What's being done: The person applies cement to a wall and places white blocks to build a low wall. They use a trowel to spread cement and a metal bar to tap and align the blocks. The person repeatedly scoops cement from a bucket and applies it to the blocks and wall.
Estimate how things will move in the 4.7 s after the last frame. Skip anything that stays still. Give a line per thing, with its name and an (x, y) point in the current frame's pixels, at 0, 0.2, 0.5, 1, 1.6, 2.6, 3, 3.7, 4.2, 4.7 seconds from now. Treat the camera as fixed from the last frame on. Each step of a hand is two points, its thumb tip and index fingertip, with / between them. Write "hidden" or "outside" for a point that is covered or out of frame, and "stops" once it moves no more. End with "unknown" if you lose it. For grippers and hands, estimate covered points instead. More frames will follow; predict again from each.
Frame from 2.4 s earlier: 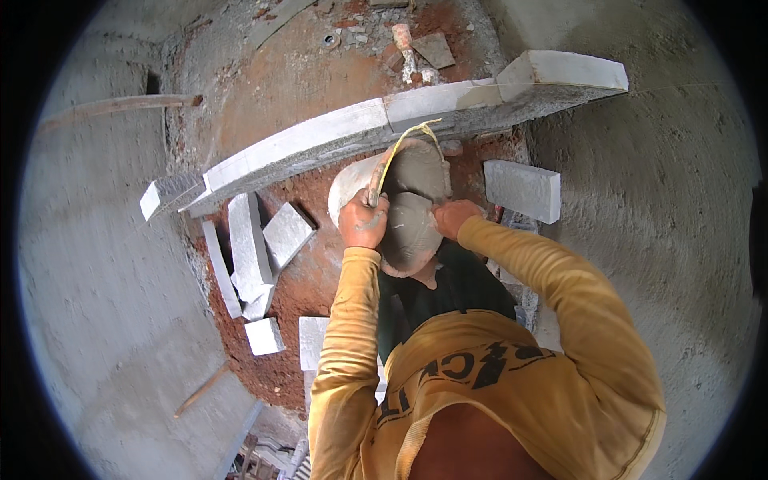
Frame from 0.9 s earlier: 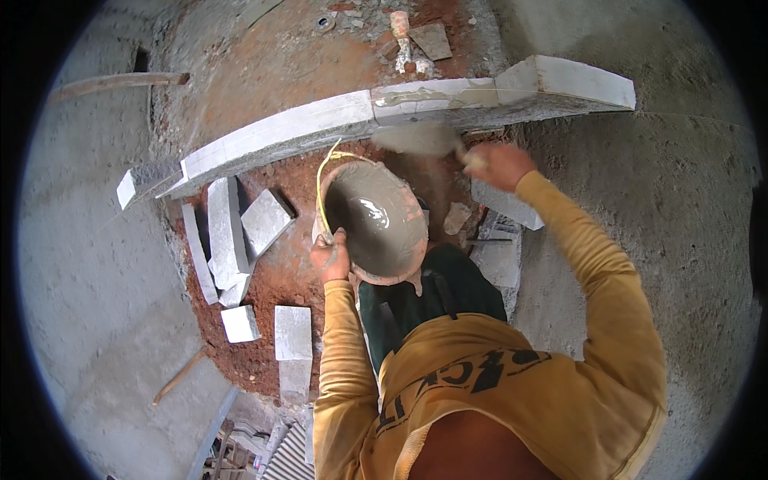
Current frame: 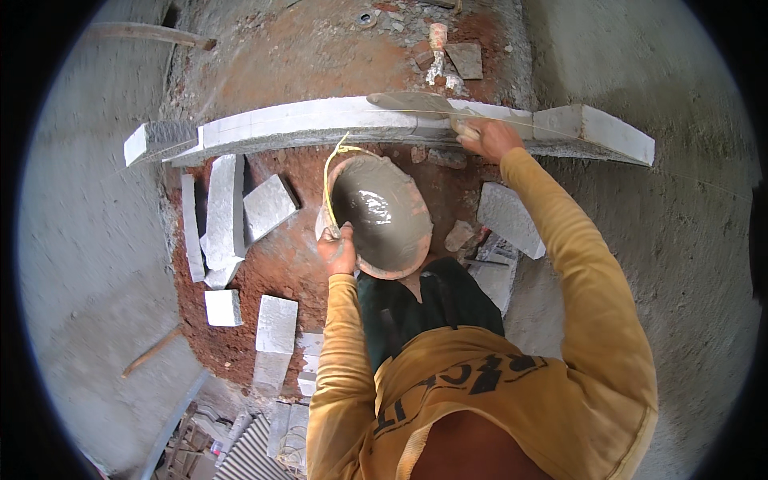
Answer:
cement bucket with yellow handle: (377, 216) (365, 222) (359, 218) (356, 206) (325, 223) (341, 212) (320, 231) (352, 223) (400, 211) (403, 193)
trowel with wooden handle: (422, 107) (416, 107) (398, 164) (376, 213) (347, 102) (356, 151) (338, 114) (459, 137) (430, 211) (441, 187)
left hand: (346, 222)/(344, 230) (336, 227)/(333, 236) (334, 218)/(323, 226) (322, 206)/(320, 211) (299, 234)/(299, 239) (307, 221)/(308, 226) (296, 242)/(296, 247) (320, 231)/(318, 236) (381, 209)/(364, 223) (365, 187)/(359, 191)
right hand: (463, 142)/(467, 127) (458, 136)/(460, 120) (446, 182)/(447, 167) (414, 222)/(416, 218) (392, 124)/(397, 109) (397, 167)/(399, 163) (365, 137)/(381, 129) (475, 162)/(479, 169) (452, 225)/(457, 218) (464, 218)/(464, 212)

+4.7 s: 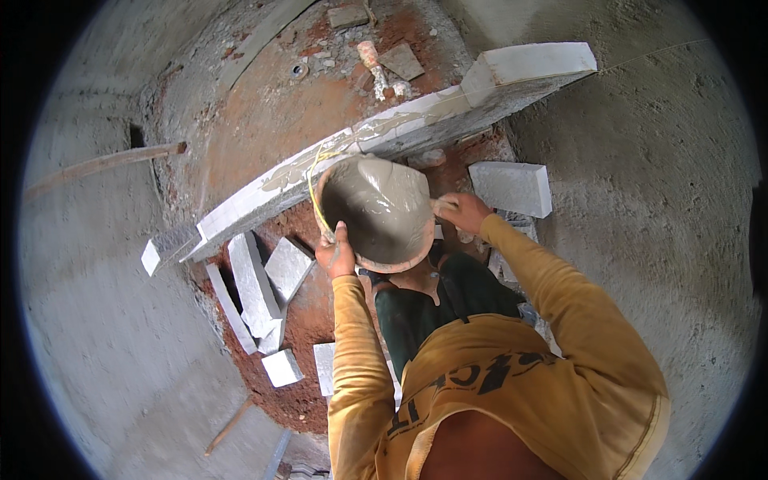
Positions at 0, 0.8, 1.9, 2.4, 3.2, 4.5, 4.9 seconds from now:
cement bucket with yellow handle: (376, 214) (363, 253) (409, 205) (408, 230) (412, 230) (389, 230) (369, 231)
trowel with wooden handle: (406, 194) (443, 139) (434, 191) (502, 144) (485, 134) (397, 224) hidden
left hand: (340, 223)/(339, 228) (332, 264)/(331, 265) (375, 212)/(374, 218) (385, 237)/(382, 252) (389, 238)/(385, 251) (323, 298)/(329, 298) (257, 330)/(266, 332)
right hand: (437, 213)/(439, 206) (454, 162)/(457, 168) (464, 219)/(470, 204) (524, 178)/(514, 175) (506, 158)/(502, 159) (400, 226)/(408, 215) (283, 272)/(297, 262)

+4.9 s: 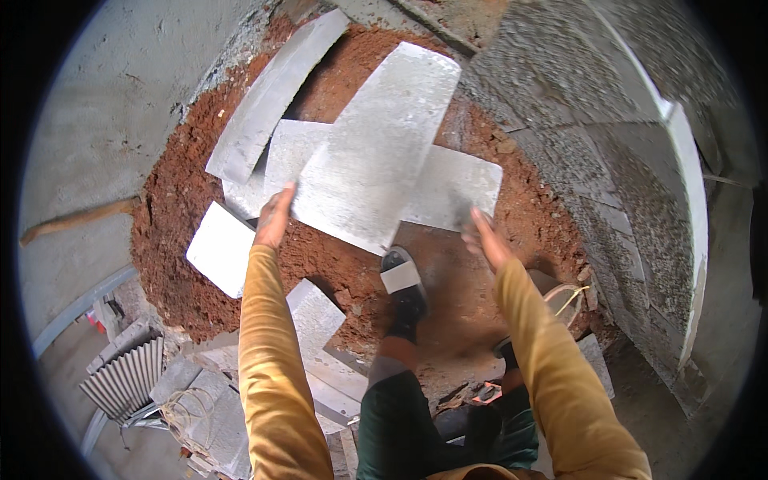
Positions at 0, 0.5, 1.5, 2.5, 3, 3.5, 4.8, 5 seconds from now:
long white block: (374, 150) (403, 174) (368, 158) (502, 394) (600, 418) hidden (684, 268) (686, 267)
left hand: (290, 185)/(283, 193) (359, 259)/(338, 251) (407, 280)/(416, 272) (379, 393)/(412, 356) (574, 459)/(595, 423) unknown
right hand: (475, 209)/(474, 211) (439, 193)/(434, 203) (384, 239)/(418, 183) (541, 472)/(575, 426) outside/(655, 468) unknown

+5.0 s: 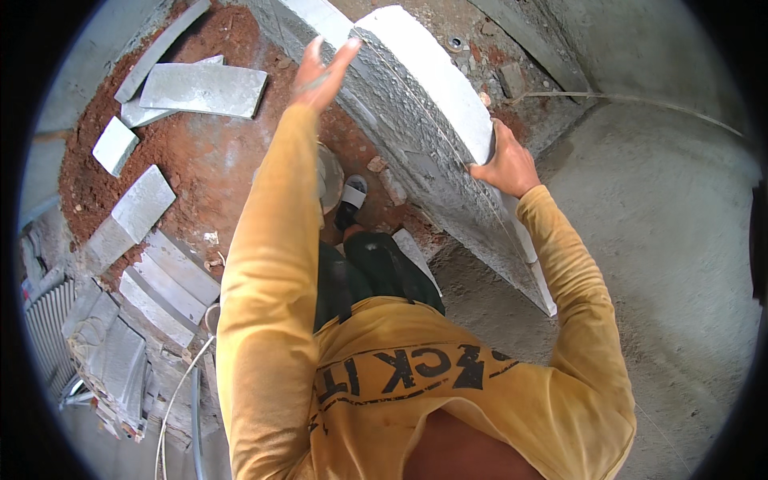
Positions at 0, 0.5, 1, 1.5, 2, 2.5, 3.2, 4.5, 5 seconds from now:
long white block: (430, 102) (420, 103) (431, 110) (456, 145) (453, 141) (454, 142) (452, 140) (440, 136) (460, 154)
left hand: (357, 46)/(317, 37) (370, 26)/(345, 20) (371, 32)/(347, 21) (370, 30)/(335, 25) (369, 37)/(337, 31) (375, 37)/(334, 31) (373, 36)/(335, 26) (311, 17)/(309, 25) (360, 23)/(344, 20)
right hand: (473, 166)/(498, 118) (467, 160)/(490, 113) (468, 167)/(493, 122) (528, 269)/(556, 236) (512, 261)/(542, 236) (513, 261)/(542, 238) (513, 262)/(542, 236) (514, 269)/(544, 239) (507, 269)/(542, 238)

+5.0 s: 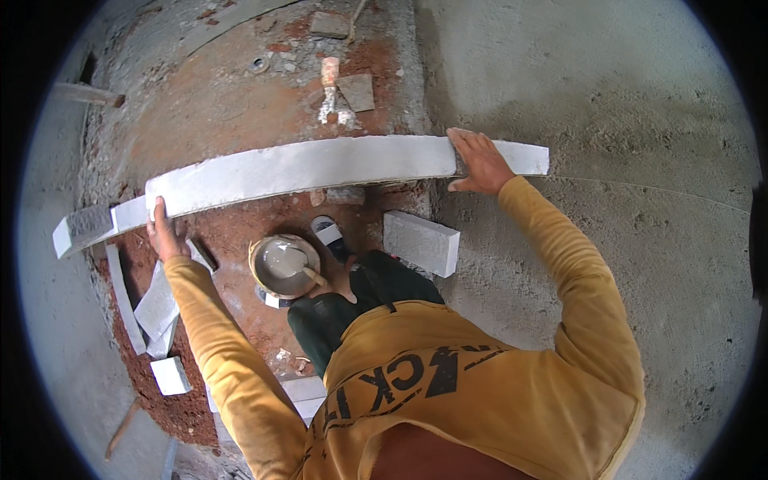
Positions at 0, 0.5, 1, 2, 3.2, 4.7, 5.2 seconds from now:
long white block: (306, 168) (290, 171) stops
left hand: (159, 199)/(158, 201) (166, 199)/(161, 203) (153, 210)/(157, 210) (156, 216)/(165, 213) (80, 218)/(87, 225) (77, 220)/(72, 211) (99, 210)/(90, 185)

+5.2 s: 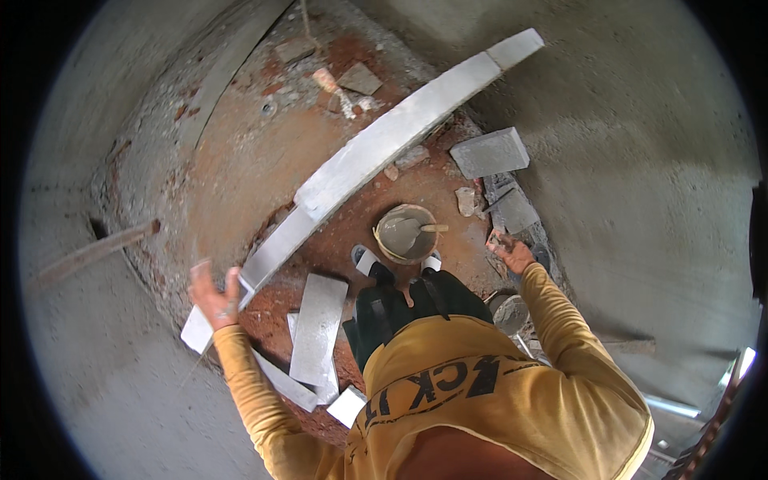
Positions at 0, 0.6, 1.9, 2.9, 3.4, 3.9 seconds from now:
metal-handled hammer: (500, 199) (500, 199) hidden (517, 209) (370, 167) (398, 195)
left hand: (235, 272)/(207, 263) (280, 257)/(250, 237) (281, 216)/(265, 190) (290, 185)/(278, 195) (314, 177)/(304, 188) (320, 179)/(303, 179)
right hand: (490, 248)/(502, 236) (489, 273)/(500, 267) (501, 216)/(500, 205) (502, 241)/(501, 227) (395, 193)/(390, 171) (434, 210)/(427, 190)

